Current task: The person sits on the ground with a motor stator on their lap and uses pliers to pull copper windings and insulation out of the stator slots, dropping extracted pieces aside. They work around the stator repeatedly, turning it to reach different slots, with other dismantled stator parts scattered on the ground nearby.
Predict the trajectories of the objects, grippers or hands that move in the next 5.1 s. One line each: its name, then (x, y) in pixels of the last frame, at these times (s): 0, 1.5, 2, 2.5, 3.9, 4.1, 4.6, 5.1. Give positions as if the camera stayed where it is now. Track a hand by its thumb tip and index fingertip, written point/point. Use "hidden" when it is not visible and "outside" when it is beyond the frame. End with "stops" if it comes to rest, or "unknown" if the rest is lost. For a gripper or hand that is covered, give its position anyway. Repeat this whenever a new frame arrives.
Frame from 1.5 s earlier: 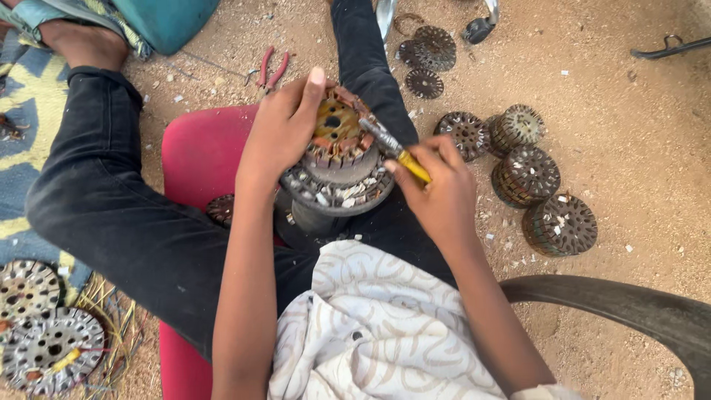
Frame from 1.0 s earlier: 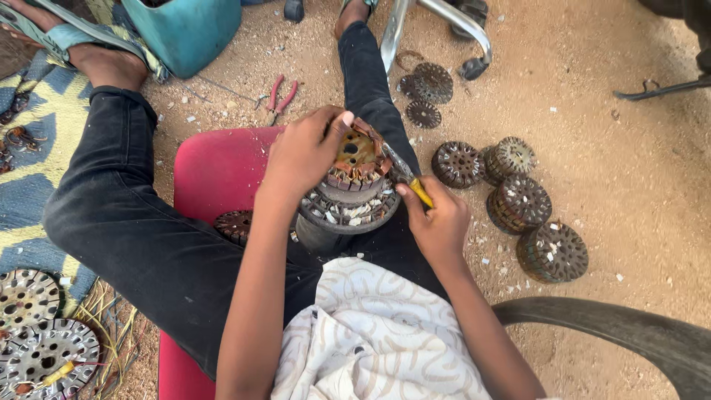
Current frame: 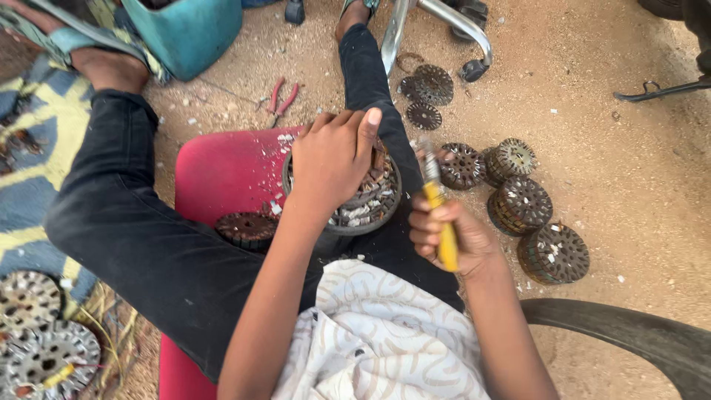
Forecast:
yellow-handled pliers: (435, 198) (406, 207) stops
left hand: (375, 116)/(367, 126) (416, 200)/(415, 139) (347, 133)/(321, 68) (311, 104)/(308, 114) (377, 181)/(366, 164) (367, 180)/(356, 164) (365, 183)/(361, 175) (364, 183)/(363, 173)
right hand: (425, 214)/(418, 205) (430, 189)/(429, 169) unknown

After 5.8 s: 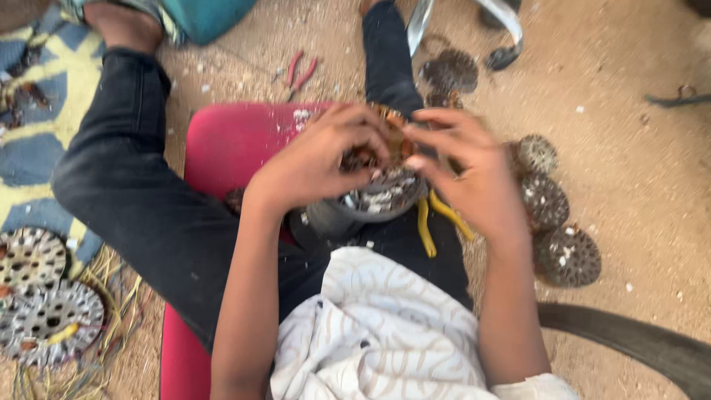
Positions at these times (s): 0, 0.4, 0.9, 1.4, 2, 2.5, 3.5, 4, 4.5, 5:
left hand: (377, 183)/(384, 163) (374, 192)/(377, 143) (377, 192)/(378, 135) (353, 188)/(349, 100) (345, 187)/(352, 96) (351, 189)/(354, 86) (372, 192)/(372, 103) (366, 191)/(368, 108) (375, 203)/(350, 117) (376, 205)/(353, 102)
right hand: (412, 157)/(418, 119) (391, 176)/(394, 165) (414, 196)/(415, 192) (376, 197)/(437, 124) (388, 198)/(422, 110) (382, 190)/(427, 121) (386, 174)/(388, 167) (511, 126)/(507, 122) (404, 168)/(410, 146) (393, 169)/(396, 161)

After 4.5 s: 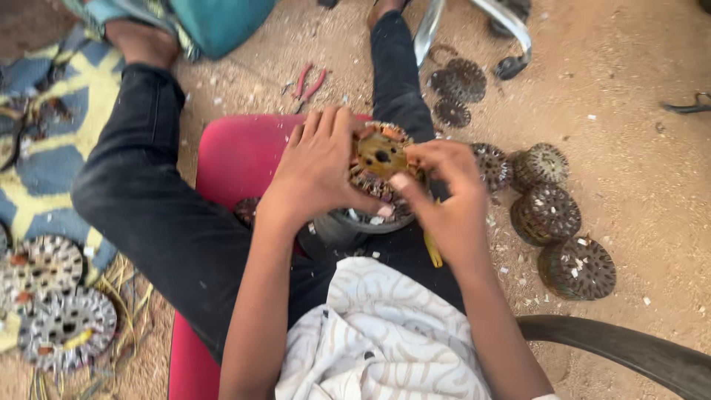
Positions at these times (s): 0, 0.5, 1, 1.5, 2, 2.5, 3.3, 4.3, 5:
yellow-handled pliers: (432, 247) (432, 247) (432, 247) (432, 247) (432, 247) (432, 247) (432, 247) (429, 227) (461, 189)
left hand: (381, 216)/(356, 130) (382, 218)/(359, 116) (388, 214)/(386, 113) (396, 219)/(377, 114) (394, 222)/(382, 125) (392, 220)/(383, 124) (389, 188)/(383, 181) (377, 214)/(355, 86) (375, 211)/(357, 95)
right hand: (409, 180)/(415, 159) (398, 181)/(401, 174) (517, 129)/(475, 122) (391, 195)/(391, 173) (395, 189)/(395, 175) (425, 172)/(426, 175) (424, 183)/(436, 170) (429, 261)/(443, 225) (458, 225)/(465, 199)

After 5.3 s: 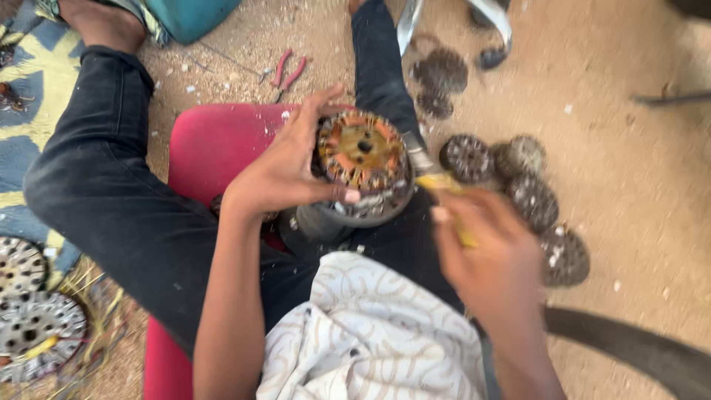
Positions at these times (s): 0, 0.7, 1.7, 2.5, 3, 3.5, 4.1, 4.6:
yellow-handled pliers: (431, 181) (434, 210) (416, 213) (390, 200) (392, 207) (380, 233) (374, 227) (395, 217)
small copper coil piece: hidden hidden hidden (386, 151) (386, 151) hidden hidden (356, 167)
left hand: (358, 202)/(339, 83) (358, 202)/(339, 90) (355, 202)/(341, 94) (356, 201)/(340, 101) (358, 200)/(342, 103) (351, 222)/(374, 103) (367, 148)/(375, 132) (375, 181)/(374, 157)
right hand: (439, 218)/(442, 197) (462, 229)/(455, 211) (439, 222)/(436, 209) (406, 215)/(414, 218) (387, 230)/(397, 219) (377, 260)/(386, 241) (372, 259)/(373, 262) (396, 245)/(379, 239)

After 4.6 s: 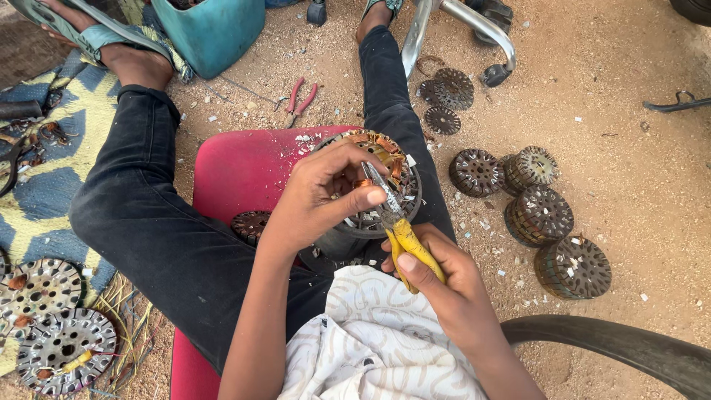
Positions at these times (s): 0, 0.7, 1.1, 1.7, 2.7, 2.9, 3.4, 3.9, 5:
yellow-handled pliers: (400, 228) (417, 207) (423, 189) (415, 165) (431, 211) (426, 206) (411, 192) (407, 203) (414, 210)
small copper coil piece: (364, 183) (312, 141) (297, 140) (313, 145) hidden hidden hidden hidden hidden
left hand: (382, 195)/(381, 173) (325, 130)/(329, 133) (314, 125)/(316, 136) (328, 134)/(324, 136) (370, 126)/(368, 122) (366, 126)/(366, 123) (365, 123)/(364, 119) (351, 114)/(354, 113) (378, 119)/(374, 114)
right hand: (405, 256)/(389, 252) (429, 237)/(405, 215) (433, 216)/(410, 200) (423, 193)/(404, 179) (446, 233)/(450, 204) (445, 226)/(446, 202) (420, 209)/(430, 200) (408, 221)/(417, 216) (417, 228)/(423, 219)

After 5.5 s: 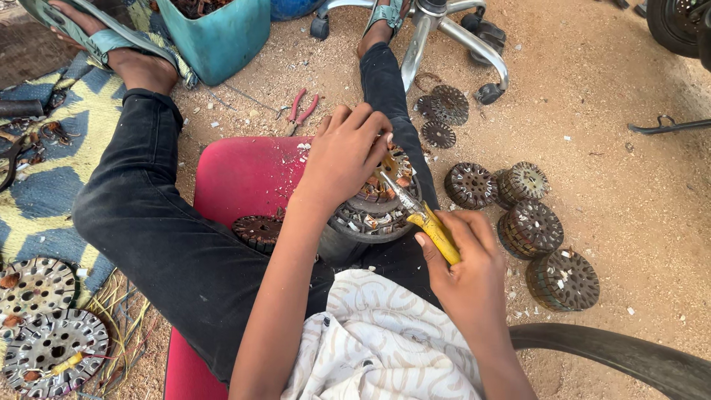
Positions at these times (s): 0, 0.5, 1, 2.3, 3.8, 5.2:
yellow-handled pliers: (422, 217) (421, 213) (533, 229) (411, 224) (435, 219) (410, 213)
small copper wire bundle: hidden (405, 178) (563, 189) hidden hidden hidden
left hand: (386, 140)/(382, 132) (385, 139)/(382, 130) (395, 134)/(391, 127) (346, 118)/(334, 125) (386, 149)/(370, 137) (400, 172)/(388, 155)
right hand: (422, 236)/(438, 214) (444, 223)/(413, 234) (537, 253)/(476, 216) (427, 245)/(418, 239) (454, 243)/(451, 213) (403, 227)/(418, 224)

